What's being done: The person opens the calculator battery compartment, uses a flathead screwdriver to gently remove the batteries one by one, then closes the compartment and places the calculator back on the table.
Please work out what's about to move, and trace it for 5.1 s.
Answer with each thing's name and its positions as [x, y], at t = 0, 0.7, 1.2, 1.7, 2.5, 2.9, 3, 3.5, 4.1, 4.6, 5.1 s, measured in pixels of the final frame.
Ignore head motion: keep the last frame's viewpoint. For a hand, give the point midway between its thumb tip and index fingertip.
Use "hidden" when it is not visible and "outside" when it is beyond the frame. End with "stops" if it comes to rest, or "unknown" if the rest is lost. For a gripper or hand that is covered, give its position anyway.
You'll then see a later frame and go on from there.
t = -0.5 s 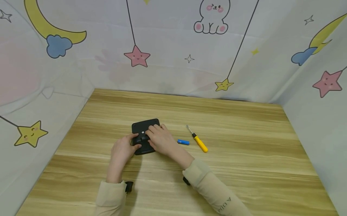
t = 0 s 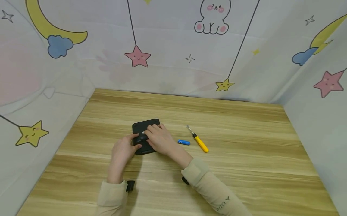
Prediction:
right hand: [144, 136] [144, 136] [143, 136] [144, 136] [144, 137] [145, 137] [144, 137] [146, 137] [157, 133] stops

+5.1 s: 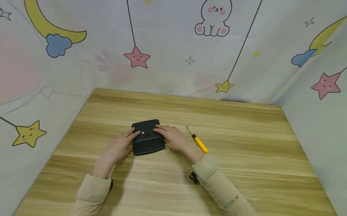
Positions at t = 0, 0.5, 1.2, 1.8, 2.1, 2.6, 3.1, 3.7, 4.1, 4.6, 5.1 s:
black battery cover: [148, 140] [148, 140] [147, 138] [146, 135] [146, 133] hidden hidden hidden hidden hidden hidden
left hand: [135, 139] [133, 139] [132, 139] [130, 137] [130, 137] [129, 135] [130, 134] [132, 132] [132, 130] [130, 130] [129, 133]
right hand: [155, 133] [156, 133] [157, 132] [157, 131] [157, 130] [158, 127] [158, 125] [161, 124] [161, 124] [158, 126] [157, 127]

